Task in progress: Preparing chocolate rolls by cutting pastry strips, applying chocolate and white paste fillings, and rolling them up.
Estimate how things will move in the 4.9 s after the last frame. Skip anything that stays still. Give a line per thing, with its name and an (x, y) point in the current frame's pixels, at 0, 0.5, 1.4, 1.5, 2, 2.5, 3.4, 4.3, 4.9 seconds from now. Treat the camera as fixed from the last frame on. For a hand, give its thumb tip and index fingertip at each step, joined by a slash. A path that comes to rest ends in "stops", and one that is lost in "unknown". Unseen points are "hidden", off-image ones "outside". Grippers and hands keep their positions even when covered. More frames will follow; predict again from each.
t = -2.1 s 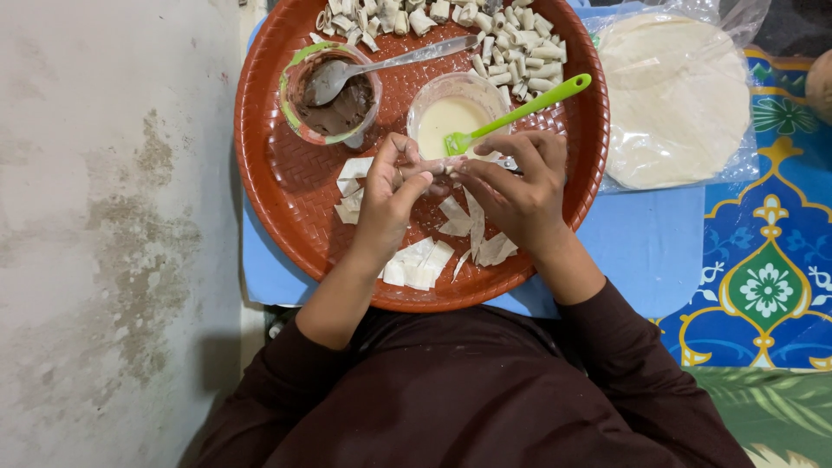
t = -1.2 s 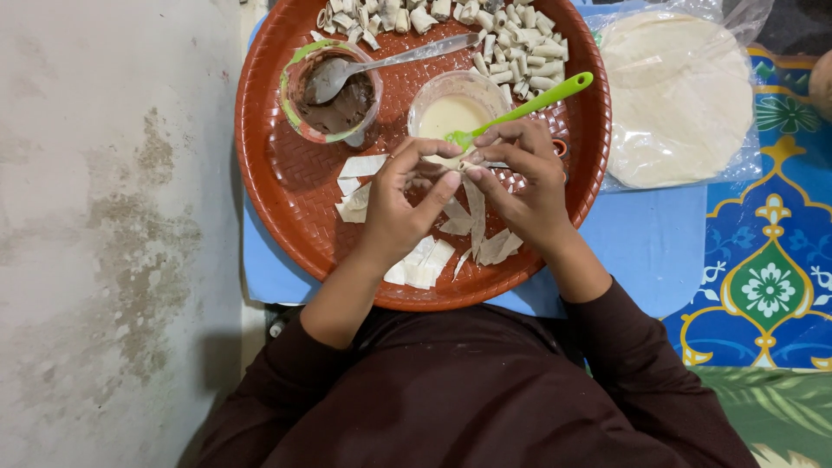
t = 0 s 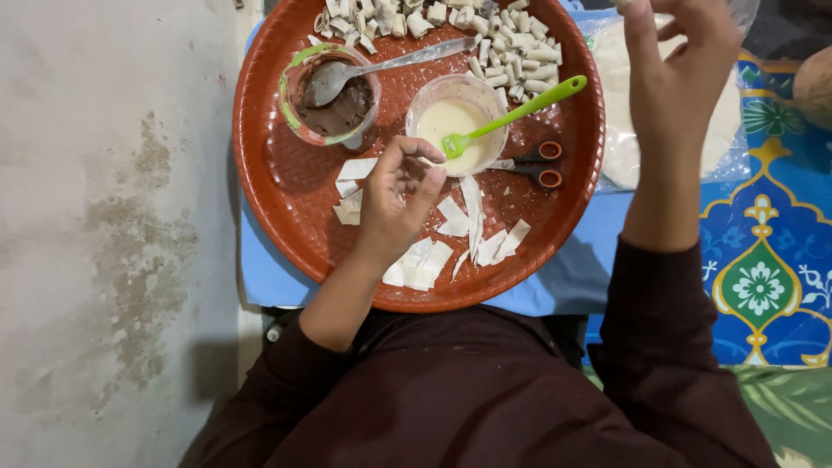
small rolled pastry piece: (623, 5) (592, 54) (539, 137) (539, 137) (539, 137) (539, 137) (539, 137) (539, 137) hidden
white pastry strip: (452, 216) (452, 216) (458, 223) (460, 213) (451, 177) (462, 196) (436, 160) (396, 139) (426, 148)
metal spoon: (380, 65) (380, 65) (380, 65) (380, 65) (380, 65) (380, 65) (380, 65) (368, 82) (486, 48)
left hand: (443, 178)/(437, 160) (433, 164)/(432, 158) (445, 173)/(451, 172) (445, 174)/(457, 173) (464, 198)/(468, 163) (459, 187)/(456, 182) (431, 181)/(438, 162) (394, 155)/(390, 122) (419, 162)/(415, 138)
right hand: (614, 12)/(623, 18) (615, 9)/outside (473, 225)/(468, 212) (471, 216)/(466, 194) (464, 186)/(470, 139) (478, 205)/(475, 138) (436, 88)/(465, 43) (372, 89)/(368, 81) (563, 22)/(537, 24)

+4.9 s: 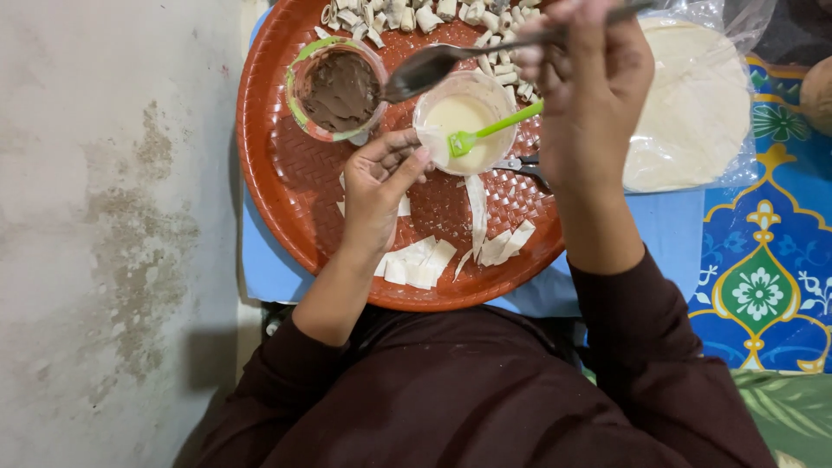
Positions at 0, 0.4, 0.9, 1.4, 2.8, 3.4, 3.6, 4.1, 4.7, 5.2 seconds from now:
white pastry strip: (434, 146) (443, 154) (444, 150) (444, 144) (448, 163) (444, 158) (445, 161) (448, 161) (457, 166) (464, 163)
metal spoon: (501, 47) (522, 124) (517, 140) (516, 144) (478, 75) (387, 60) stops
left hand: (426, 160)/(422, 135) (436, 167)/(432, 143) (432, 168)/(435, 146) (418, 160)/(431, 141) (429, 159)/(432, 152) (425, 153)/(428, 151) (423, 151)/(427, 154) (434, 152)/(434, 156) (443, 163)/(445, 157) (445, 171)/(457, 164)
right hand: (579, 23)/(553, 24) (609, 108)/(595, 112) (597, 132)/(586, 126) (593, 137)/(584, 130) (572, 58)/(563, 62) (467, 92)/(498, 18) (485, 144)/(483, 123) (464, 160)/(471, 169) (469, 170)/(475, 174) (468, 161)/(483, 161)

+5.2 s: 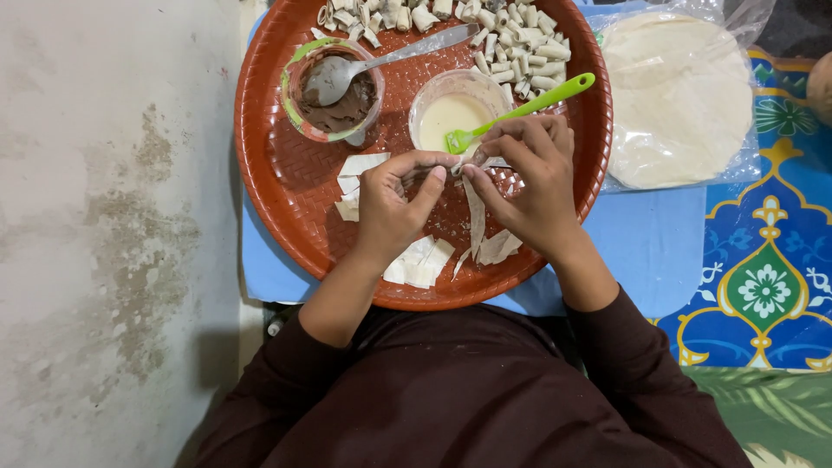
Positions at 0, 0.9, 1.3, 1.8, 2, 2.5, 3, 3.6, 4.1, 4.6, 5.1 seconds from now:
white pastry strip: (462, 162) (453, 161) (454, 159) (441, 156) (440, 155) (441, 157) (453, 160) (455, 161) (453, 162) stops
left hand: (442, 171)/(455, 163) (453, 175)/(440, 149) (450, 169)/(439, 148) (450, 165)/(440, 147) (449, 166)/(439, 148) (449, 168)/(439, 148) (452, 170)/(444, 149) (452, 175)/(446, 154) (457, 180)/(453, 155) (454, 177)/(449, 151) (448, 171)/(445, 146)
right hand: (465, 160)/(481, 161) (463, 157)/(481, 156) (478, 157)/(485, 148) (504, 176)/(500, 160) (497, 180)/(504, 165) (481, 182)/(487, 164) (474, 167)/(480, 155) (468, 170)/(481, 147) (472, 168)/(486, 135) (472, 177)/(471, 158) (471, 172)/(469, 167)

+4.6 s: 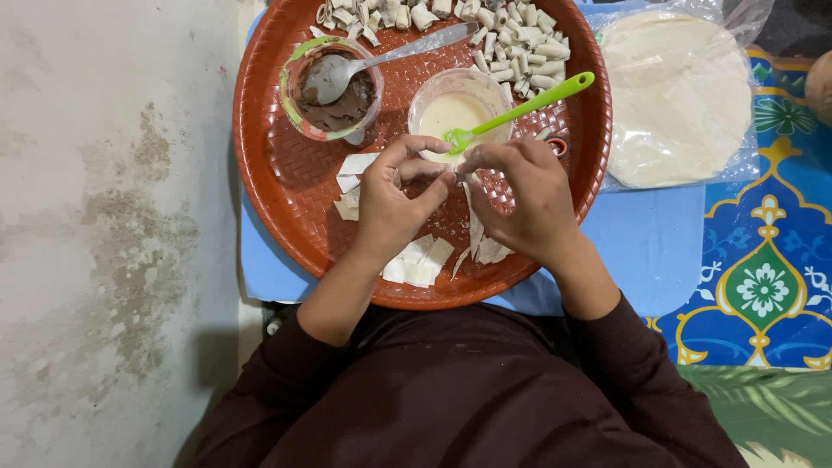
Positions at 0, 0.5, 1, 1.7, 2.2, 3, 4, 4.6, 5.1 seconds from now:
left hand: (453, 175)/(448, 149) (447, 170)/(444, 144) (446, 167)/(448, 154) (452, 171)/(459, 161) (451, 170)/(458, 159) (444, 168)/(450, 156) (444, 172)/(440, 140) (448, 169)/(430, 134) (432, 177)/(415, 138)
right hand: (471, 175)/(471, 156) (470, 171)/(468, 166) (470, 176)/(468, 168) (465, 180)/(501, 128) (462, 174)/(498, 132) (475, 169)/(470, 162) (468, 175)/(483, 135) (473, 166)/(493, 134) (530, 109)/(528, 91)

